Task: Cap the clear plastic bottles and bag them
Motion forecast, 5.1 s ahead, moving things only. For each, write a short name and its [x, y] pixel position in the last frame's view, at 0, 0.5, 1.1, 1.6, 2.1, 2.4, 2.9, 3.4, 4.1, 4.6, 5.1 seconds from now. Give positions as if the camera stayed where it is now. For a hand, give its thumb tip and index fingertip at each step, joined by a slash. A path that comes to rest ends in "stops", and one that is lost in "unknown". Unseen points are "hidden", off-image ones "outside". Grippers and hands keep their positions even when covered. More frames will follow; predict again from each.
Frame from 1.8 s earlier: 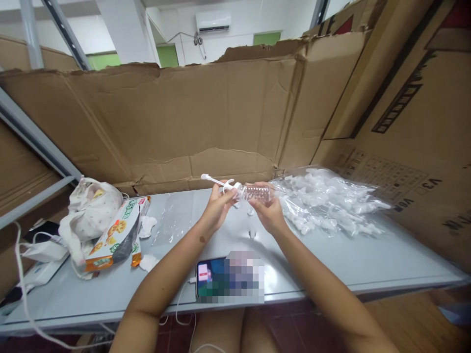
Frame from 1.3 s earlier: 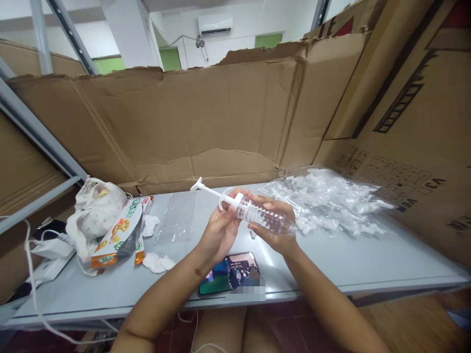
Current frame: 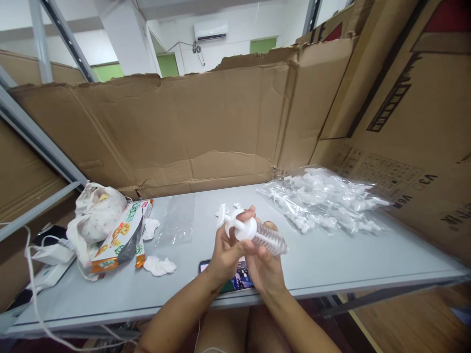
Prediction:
clear ribbed plastic bottle: [268, 237] [312, 220] [326, 222] [262, 233] [245, 243] [238, 244] [235, 245] [236, 237] [240, 246] [229, 244] [224, 244]
white plunger cap with finger rings: [237, 224] [273, 207] [300, 238] [303, 247] [306, 258] [297, 253] [295, 252] [295, 244] [301, 251] [284, 242] [276, 241]
small white nozzle cap: [252, 233] [252, 233] [255, 229] [241, 220] [223, 236] [217, 239] [216, 242] [219, 236] [218, 240] [217, 242] [210, 242]
left hand: [252, 243]/[250, 217] [250, 237]/[253, 218] [251, 234]/[255, 235] [247, 225]/[256, 219] [231, 237]/[230, 236] [227, 241]/[225, 239] [222, 252]/[226, 228] [224, 247]/[226, 229] [230, 250]/[232, 243] [217, 245]/[217, 244] [212, 247]/[215, 237]
right hand: [262, 245]/[264, 227] [293, 225]/[309, 209] [316, 223]/[322, 212] [259, 240]/[253, 218] [243, 252]/[235, 231] [238, 260]/[230, 234] [236, 258]/[228, 236] [238, 246]/[231, 230] [248, 264]/[237, 240] [232, 254]/[228, 237] [226, 257]/[222, 237]

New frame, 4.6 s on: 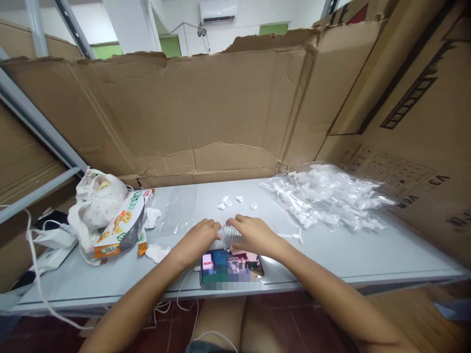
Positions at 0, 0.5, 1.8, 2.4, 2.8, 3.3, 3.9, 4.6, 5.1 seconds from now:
clear ribbed plastic bottle: [232, 235] [226, 235] [234, 239] [228, 247] [228, 244] [225, 237] [228, 236] [242, 239] [242, 235]
white plunger cap with finger rings: [287, 236] [279, 235] [294, 237] [293, 248] [290, 244] [280, 234] [281, 233] [298, 234] [298, 230]
small white nozzle cap: [219, 233] [213, 233] [220, 239] [214, 247] [212, 244] [210, 237] [213, 234] hidden hidden
left hand: [219, 237]/[219, 235] [214, 238]/[217, 229] [221, 245]/[222, 237] [214, 252]/[212, 247] [214, 250]/[212, 243] [212, 244]/[213, 235] [215, 240]/[215, 232] [232, 247]/[227, 239] [232, 240]/[229, 232]
right hand: [234, 245]/[230, 229] [228, 248]/[224, 229] [240, 252]/[232, 234] [233, 266]/[227, 244] [232, 263]/[225, 240] [229, 249]/[224, 232] [232, 245]/[228, 230] [253, 247]/[245, 234] [250, 243]/[243, 229]

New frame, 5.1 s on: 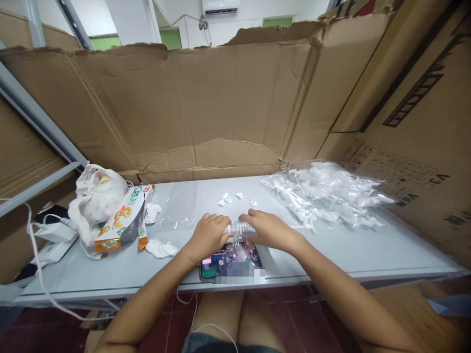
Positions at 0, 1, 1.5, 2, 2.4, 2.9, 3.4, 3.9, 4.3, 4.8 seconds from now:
clear ribbed plastic bottle: [242, 230] [236, 232] [242, 224] [234, 214] [219, 197] [231, 211] [225, 205] [204, 222] [226, 192] [241, 226]
white plunger cap with finger rings: [298, 227] [292, 229] [297, 225] [255, 217] [251, 199] [255, 217] [243, 211] [222, 226] [252, 199] [298, 232]
small white nozzle cap: hidden hidden [223, 223] [214, 211] [196, 198] [208, 206] [207, 195] [184, 211] [199, 183] [188, 229]
clear plastic bag: [179, 207] [179, 207] [179, 207] [179, 207] [179, 207] [179, 207] [178, 205] [172, 198] [153, 196] hidden
left hand: [232, 235]/[229, 227] [224, 236]/[223, 230] [228, 228]/[226, 221] [219, 214]/[219, 212] [201, 197]/[202, 199] [213, 210]/[214, 205] [178, 227]/[186, 222] [176, 216]/[179, 216] [147, 205]/[146, 207] [177, 216]/[169, 227]
right hand: [250, 239]/[243, 225] [244, 243]/[237, 227] [245, 235]/[238, 218] [252, 219]/[245, 199] [261, 208]/[258, 192] [244, 226]/[238, 206] [239, 214]/[235, 208] [216, 229]/[213, 224] [238, 208]/[238, 187] [270, 239]/[271, 214]

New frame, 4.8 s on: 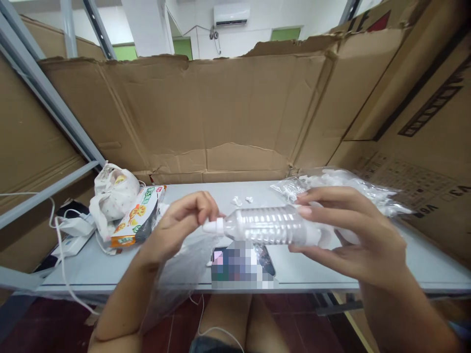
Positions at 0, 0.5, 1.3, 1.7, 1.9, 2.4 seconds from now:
clear ribbed plastic bottle: [266, 226] [239, 249] [222, 265] [219, 265] [221, 259] [264, 218]
white plunger cap with finger rings: [327, 233] [272, 239] [231, 237] [228, 229] [233, 225] [255, 193]
left hand: [204, 214]/[196, 224] [242, 220]/[233, 227] [227, 204]/[219, 213] [220, 189]/[214, 198] [219, 185]/[211, 191] [216, 192]/[245, 188]
right hand: [295, 240]/[302, 215] [274, 249]/[260, 225] [243, 230]/[234, 220] [239, 238]/[235, 215] [241, 231]/[241, 214] [267, 183]/[275, 191]

